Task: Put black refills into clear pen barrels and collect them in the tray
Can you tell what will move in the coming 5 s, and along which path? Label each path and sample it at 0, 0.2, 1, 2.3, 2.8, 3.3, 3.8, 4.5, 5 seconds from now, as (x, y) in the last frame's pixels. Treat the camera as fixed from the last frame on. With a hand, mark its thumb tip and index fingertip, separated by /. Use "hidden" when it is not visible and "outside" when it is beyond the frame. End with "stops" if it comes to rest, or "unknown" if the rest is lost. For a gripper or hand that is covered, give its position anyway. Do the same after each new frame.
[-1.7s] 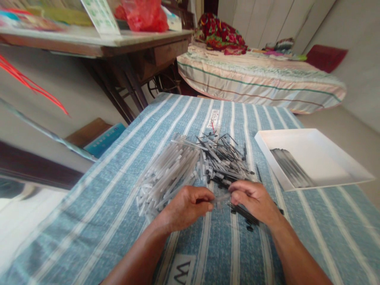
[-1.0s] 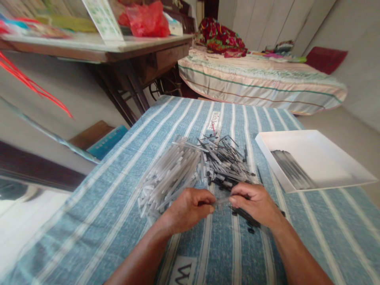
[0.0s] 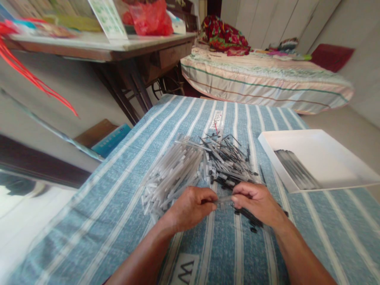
clear pen barrel: (221, 201) (221, 200) (223, 196) (233, 188) (233, 188) (228, 191) (217, 193) (234, 178) (287, 160)
left hand: (214, 207)/(218, 209) (213, 204)/(216, 211) (219, 200)/(224, 200) (212, 194)/(211, 195) (213, 193)/(211, 195) (211, 184)/(211, 187) (207, 181)/(204, 189) (212, 175)/(209, 180) (230, 194)/(229, 199)
right hand: (232, 198)/(234, 202) (231, 194)/(237, 206) (231, 199)/(230, 198) (254, 188)/(256, 191) (255, 187)/(258, 191) (244, 198)/(244, 198) (227, 203)/(230, 212) (245, 187)/(240, 180) (278, 162)/(275, 169)

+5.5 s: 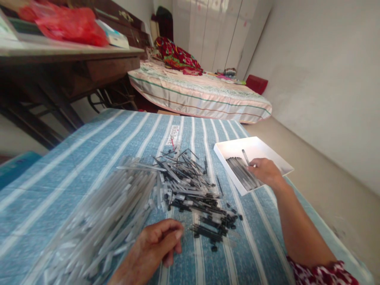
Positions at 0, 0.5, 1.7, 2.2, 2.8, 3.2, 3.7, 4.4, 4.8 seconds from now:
clear pen barrel: (248, 162) (249, 173) (249, 177) stops
clear pen barrel: hidden hidden hidden hidden (162, 235) (166, 243) (168, 244) (170, 247) (168, 250)
black pen refill: hidden hidden hidden hidden (215, 235) (221, 248) (214, 226) (206, 218) (204, 216)
left hand: (186, 229)/(186, 234) (177, 226)/(179, 233) (145, 220)/(147, 217) (142, 223)/(141, 229) (173, 230)/(175, 224) (179, 235)/(181, 230) (179, 235)/(182, 233) (183, 238)/(187, 240) (187, 244)/(188, 250)
right hand: (248, 166)/(249, 169) (250, 166)/(253, 171) (204, 235)/(209, 237) (205, 234)/(209, 242) (206, 210)/(206, 206) (210, 225)/(204, 226) (197, 233)/(195, 227) (197, 228)/(194, 225) (195, 229)/(191, 226)

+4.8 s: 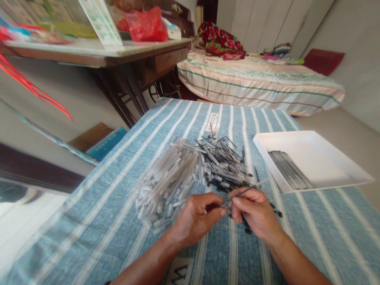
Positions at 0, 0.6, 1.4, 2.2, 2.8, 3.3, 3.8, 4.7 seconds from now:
clear pen barrel: (209, 209) (206, 202) (209, 202) (213, 206) (214, 206) (212, 194) (215, 179) (215, 186)
black pen refill: (242, 192) (228, 193) hidden hidden hidden hidden hidden hidden
left hand: (225, 210)/(225, 215) (223, 206)/(224, 200) (225, 205)/(223, 205) (226, 209)/(228, 211) (225, 210)/(229, 213) (219, 200)/(225, 202) (222, 183)/(226, 186) (219, 189)/(222, 192)
right hand: (233, 200)/(229, 198) (239, 198)/(236, 192) (233, 212)/(231, 217) (233, 207)/(231, 205) (230, 207)/(227, 206) (226, 194)/(224, 194) (226, 181)/(225, 177) (226, 181)/(229, 194)

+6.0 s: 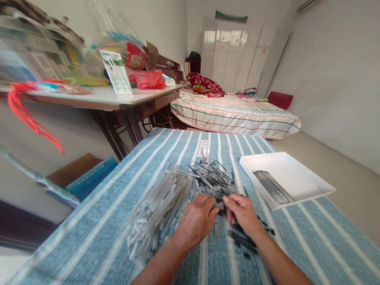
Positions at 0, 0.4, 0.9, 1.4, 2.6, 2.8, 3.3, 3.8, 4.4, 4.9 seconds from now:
clear pen barrel: (215, 206) (216, 206) (215, 205) (211, 196) (205, 201) (204, 201) (205, 201) (208, 201) (210, 205) (212, 199)
left hand: (216, 209)/(217, 208) (215, 210)/(214, 215) (215, 208)/(214, 217) (211, 200)/(210, 203) (203, 189)/(201, 194) (203, 188)/(200, 192) (203, 190)/(201, 193) (206, 193)/(206, 195) (210, 196)/(209, 198) (210, 192)/(210, 195)
right hand: (223, 197)/(229, 213) (225, 196)/(231, 211) (226, 196)/(232, 209) (229, 198)/(233, 209) (220, 222)/(222, 219) (219, 221)/(222, 220) (218, 218)/(221, 219) (218, 214)/(217, 216) (219, 215)/(218, 221) (219, 210)/(218, 215)

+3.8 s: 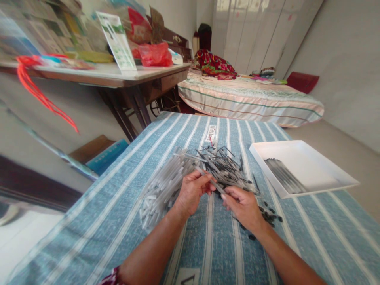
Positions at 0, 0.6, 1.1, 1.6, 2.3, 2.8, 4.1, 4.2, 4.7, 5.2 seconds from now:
clear pen barrel: (214, 184) (216, 188) (218, 183) (295, 156) (296, 175) stops
left hand: (212, 176)/(212, 178) (216, 179)/(215, 181) (216, 175)/(216, 178) (219, 179)/(220, 181) (219, 185)/(220, 190) (215, 185)/(217, 189) (200, 183)/(202, 183) (202, 181)/(202, 183) (202, 180)/(200, 182) (199, 179)/(200, 181)
right hand: (224, 197)/(222, 198) (224, 198)/(223, 203) (224, 193)/(224, 198) (301, 167)/(299, 170) (302, 179)/(305, 187) (303, 171)/(304, 174) (236, 193)/(232, 193) (237, 192)/(233, 191) (233, 197)/(230, 197) (228, 199)/(225, 199)

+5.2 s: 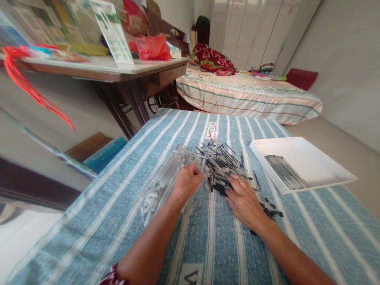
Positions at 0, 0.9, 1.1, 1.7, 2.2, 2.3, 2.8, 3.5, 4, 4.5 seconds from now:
clear pen barrel: (202, 166) (216, 175) (217, 177) (220, 187) (213, 165) (210, 164) (206, 165) (213, 170) (221, 179) (225, 184)
small black pen end cap: hidden hidden hidden hidden hidden hidden hidden (228, 175) (236, 169) (235, 175)
left hand: (200, 176)/(201, 178) (203, 178)/(207, 178) (203, 179)/(207, 179) (210, 190)/(215, 192) (215, 179)/(214, 177) (214, 177)/(212, 176) (210, 174)/(209, 177) (214, 182)/(213, 184) (218, 190)/(216, 193) (218, 196)/(219, 199)
right hand: (229, 195)/(226, 196) (251, 183)/(245, 180) (251, 183)/(244, 181) (243, 188)/(234, 182) (234, 191)/(229, 190) (229, 193)/(226, 194) (223, 196)/(222, 199) (227, 180)/(227, 172) (238, 172)/(239, 170) (236, 176)/(236, 174)

